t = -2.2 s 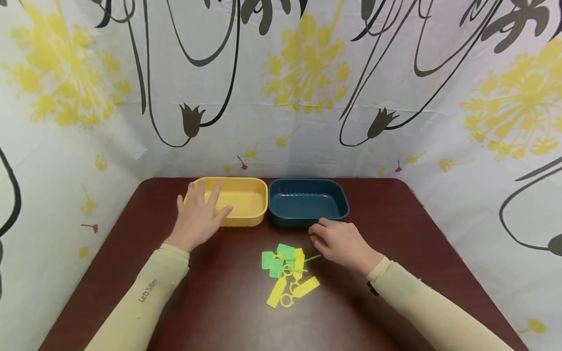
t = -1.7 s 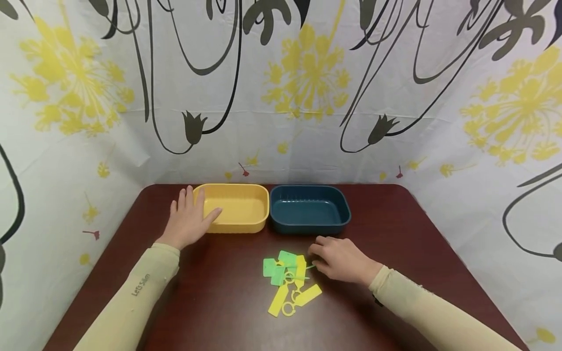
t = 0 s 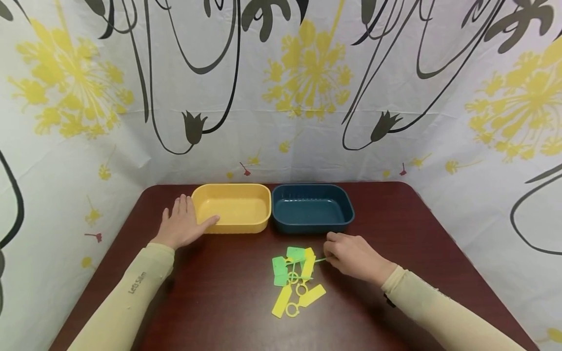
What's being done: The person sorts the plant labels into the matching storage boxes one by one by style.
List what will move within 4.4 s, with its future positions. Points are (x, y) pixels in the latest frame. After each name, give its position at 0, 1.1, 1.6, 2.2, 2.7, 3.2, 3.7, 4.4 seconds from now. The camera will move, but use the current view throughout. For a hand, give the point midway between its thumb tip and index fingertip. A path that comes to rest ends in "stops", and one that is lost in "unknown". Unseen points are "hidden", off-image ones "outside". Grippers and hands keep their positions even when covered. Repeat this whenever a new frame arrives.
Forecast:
green square plant label with stem: (296, 254) (304, 249) (302, 226) (300, 212) (293, 213) stops
green square plant label with stem: (279, 265) (259, 267) stops
yellow plant label with ring: (308, 260) (281, 253) stops
right hand: (333, 260) (329, 246) (330, 226) (325, 212) (317, 212) (315, 214) stops

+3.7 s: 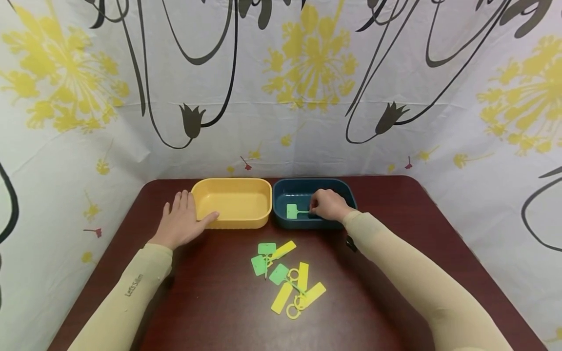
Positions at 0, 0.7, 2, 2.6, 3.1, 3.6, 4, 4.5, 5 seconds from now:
right hand: (315, 213) (315, 212) (313, 203) (304, 216) (295, 236) (289, 249) (287, 252) stops

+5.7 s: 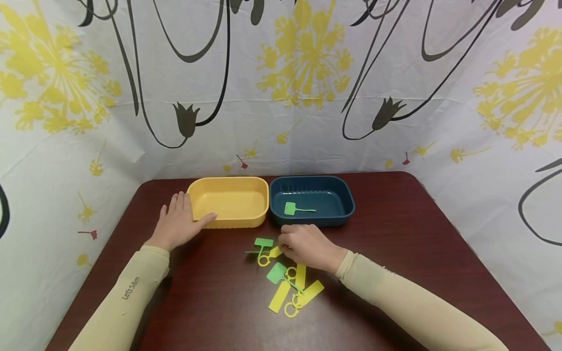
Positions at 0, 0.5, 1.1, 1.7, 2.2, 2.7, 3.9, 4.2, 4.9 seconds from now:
green square plant label with stem: (252, 253) (252, 252) (251, 246) (250, 236) (258, 223) (265, 212) (292, 200) stops
right hand: (285, 250) (285, 248) (285, 244) (287, 236) (293, 224) (300, 217) (320, 202) stops

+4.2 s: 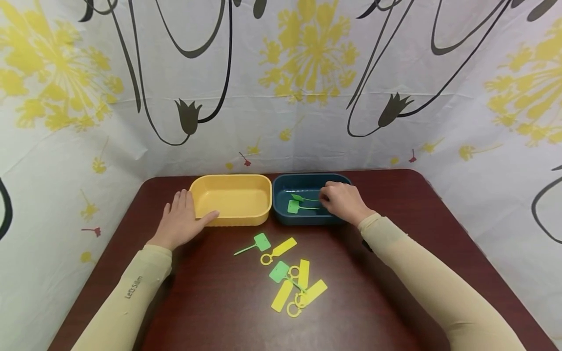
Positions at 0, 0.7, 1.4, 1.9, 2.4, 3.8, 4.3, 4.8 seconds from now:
right hand: (325, 201) (326, 203) (326, 204) (325, 201) (324, 197) (310, 200) (295, 214) (274, 231)

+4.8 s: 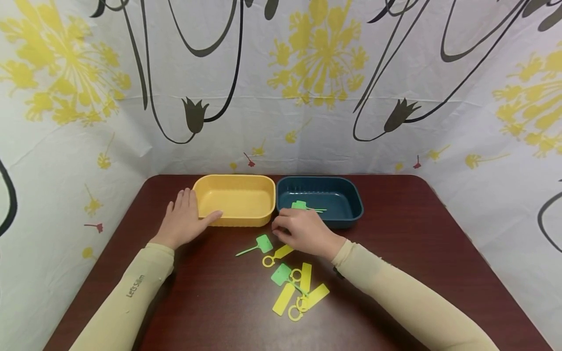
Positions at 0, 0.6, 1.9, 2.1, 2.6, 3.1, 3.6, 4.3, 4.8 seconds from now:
green square plant label with stem: (264, 244) (264, 244) (247, 251) (248, 251) (249, 250) (253, 244) (263, 230) (288, 200) (296, 195)
right hand: (278, 233) (261, 241) (254, 249) (255, 249) (257, 250) (261, 245) (270, 233) (293, 202) (301, 197)

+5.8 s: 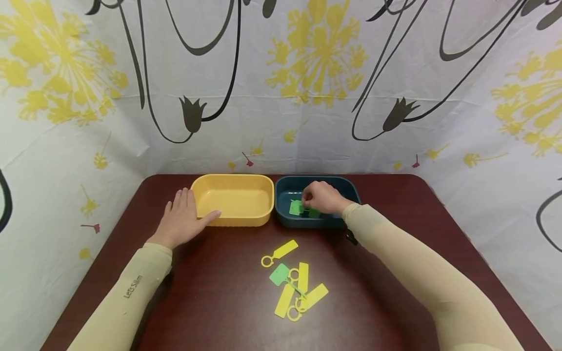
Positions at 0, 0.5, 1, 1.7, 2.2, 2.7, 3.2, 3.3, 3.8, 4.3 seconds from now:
right hand: (307, 205) (308, 206) (308, 206) (310, 200) (310, 195) (307, 198) (298, 217) (297, 223) (294, 251) (301, 279)

